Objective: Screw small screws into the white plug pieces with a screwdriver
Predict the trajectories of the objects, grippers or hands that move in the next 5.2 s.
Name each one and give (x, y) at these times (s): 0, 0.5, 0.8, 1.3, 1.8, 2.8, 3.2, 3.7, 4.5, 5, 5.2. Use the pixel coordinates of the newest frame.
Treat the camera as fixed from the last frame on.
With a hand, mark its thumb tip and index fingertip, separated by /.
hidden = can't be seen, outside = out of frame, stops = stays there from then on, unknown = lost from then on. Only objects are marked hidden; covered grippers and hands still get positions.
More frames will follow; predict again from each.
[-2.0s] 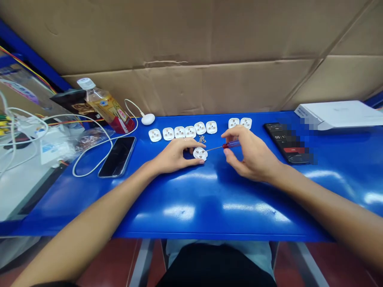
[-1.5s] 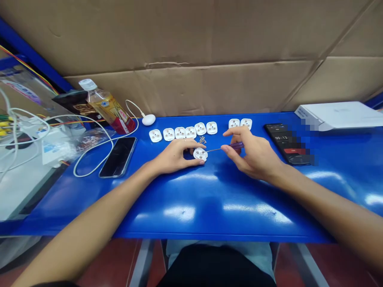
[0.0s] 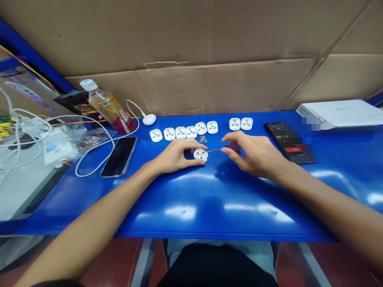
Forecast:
red-handled screwdriver: (225, 148) (225, 147) (227, 146) (223, 139) (230, 134) (224, 150) (224, 148) (226, 149) stops
left hand: (207, 164)/(209, 150) (206, 164)/(209, 151) (206, 165)/(209, 147) (205, 152)/(209, 145) (205, 155)/(205, 141) (206, 164)/(207, 155) (205, 162)/(207, 152) (206, 164)/(208, 153) stops
right hand: (224, 150)/(222, 144) (227, 151)/(221, 149) (233, 148)/(225, 147) (227, 143)/(219, 139) (234, 137)/(229, 134) (224, 153)/(223, 153) (223, 155)/(218, 147) (227, 150)/(222, 141) (227, 155)/(220, 149) (231, 154)/(225, 152) (228, 155)/(222, 153)

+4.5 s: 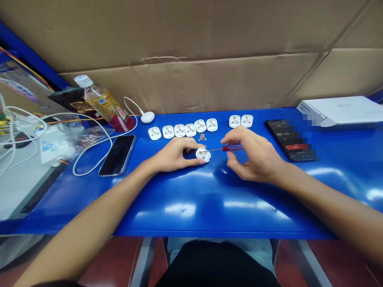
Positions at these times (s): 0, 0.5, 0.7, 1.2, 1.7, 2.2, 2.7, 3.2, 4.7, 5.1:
red-handled screwdriver: (225, 148) (227, 148) (225, 150) (225, 150) (226, 149) (225, 148) (225, 150) (227, 145) (229, 134) (232, 149)
left hand: (206, 163)/(208, 151) (206, 164)/(209, 152) (206, 165)/(209, 152) (206, 165)/(209, 152) (206, 165)/(210, 153) (206, 165)/(209, 153) (206, 165)/(208, 153) (206, 166)/(208, 150) (199, 140)/(207, 143) (205, 168)/(206, 149)
right hand: (227, 153)/(220, 147) (231, 152)/(225, 150) (228, 153)/(222, 151) (226, 154)/(222, 149) (226, 149)/(223, 144) (226, 155)/(221, 149) (224, 152)/(222, 147) (233, 147)/(228, 146) (232, 137)/(228, 134) (234, 146)/(231, 149)

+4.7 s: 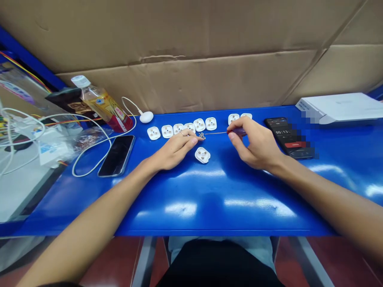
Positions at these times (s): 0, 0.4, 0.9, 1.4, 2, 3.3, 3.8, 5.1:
red-handled screwdriver: (227, 132) (231, 147) (226, 153) (225, 153) (225, 153) (224, 154) (224, 154) (222, 136)
left hand: (198, 139)/(206, 142) (205, 167)/(205, 148) (206, 164)/(207, 151) (207, 165)/(209, 153) (207, 164)/(209, 153) (207, 164)/(208, 154) (207, 165)/(209, 154) (200, 141)/(209, 141)
right hand: (231, 136)/(227, 132) (233, 145)/(229, 147) (222, 151)/(226, 151) (222, 152)/(227, 153) (222, 156)/(217, 147) (225, 160)/(217, 152) (223, 156)/(221, 152) (224, 140)/(220, 137)

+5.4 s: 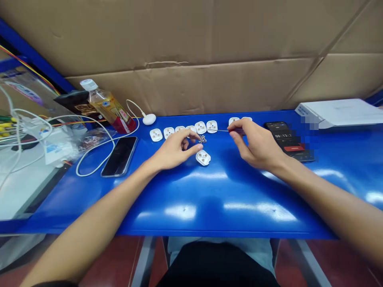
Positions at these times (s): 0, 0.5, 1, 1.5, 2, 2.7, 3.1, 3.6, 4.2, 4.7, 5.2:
red-handled screwdriver: (230, 131) (260, 104) (260, 104) (272, 96) (232, 142) (226, 150) (225, 150) stops
white plug piece: (203, 158) (226, 130) (222, 124) stops
white plug piece: (234, 121) (234, 121) (234, 121) (235, 122) (201, 153) stops
left hand: (204, 147)/(202, 141) (229, 126)/(230, 127) (225, 120)/(229, 115) (237, 121)/(236, 122) (202, 154)/(199, 142) (203, 163)/(203, 149) (203, 163)/(203, 149) (206, 163)/(205, 150) stops
right hand: (232, 135)/(228, 131) (264, 105)/(260, 102) (266, 105)/(261, 102) (277, 98)/(272, 95) (234, 139)/(231, 138) (225, 151)/(222, 149) (225, 150)/(223, 147) (223, 153)/(225, 154) (220, 155)/(224, 147) (225, 152)/(219, 146) (224, 156)/(219, 143)

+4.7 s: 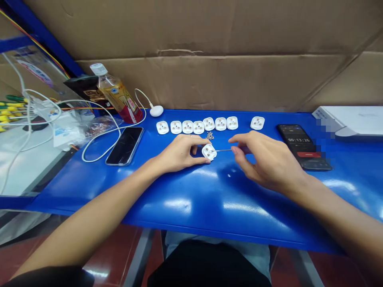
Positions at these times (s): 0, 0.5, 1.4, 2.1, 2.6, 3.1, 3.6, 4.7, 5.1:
red-handled screwdriver: (232, 150) (233, 150) (235, 150) (234, 151) (233, 151) (251, 148) (272, 138) (235, 133) (239, 132)
left hand: (213, 162)/(213, 149) (212, 162)/(213, 149) (212, 162)/(212, 148) (211, 162)/(213, 148) (211, 161)/(213, 146) (211, 162)/(216, 140) (212, 149)/(214, 141) (211, 137)/(219, 138) (210, 136)/(214, 137)
right hand: (235, 151)/(230, 144) (233, 154)/(229, 141) (236, 150)/(232, 142) (235, 150)/(232, 146) (236, 152)/(232, 148) (242, 140)/(239, 129) (269, 128)/(261, 120) (241, 133)/(235, 129) (248, 131)/(242, 127)

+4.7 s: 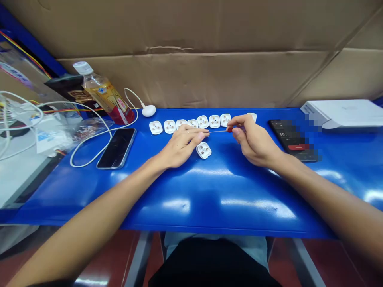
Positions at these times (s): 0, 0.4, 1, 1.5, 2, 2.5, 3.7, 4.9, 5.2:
red-handled screwdriver: (228, 130) (232, 129) (226, 148) stops
left hand: (205, 135)/(213, 136) (203, 134)/(208, 135) (204, 159)/(207, 143) (206, 158)/(208, 143) (207, 159)/(209, 145) stops
right hand: (234, 130)/(228, 126) (241, 128)/(234, 123) (232, 148)/(224, 148) (226, 148)/(228, 146) (222, 152)/(232, 150) (225, 152)/(234, 147) (229, 148)/(227, 136) (232, 151)/(224, 141) (233, 152)/(224, 147)

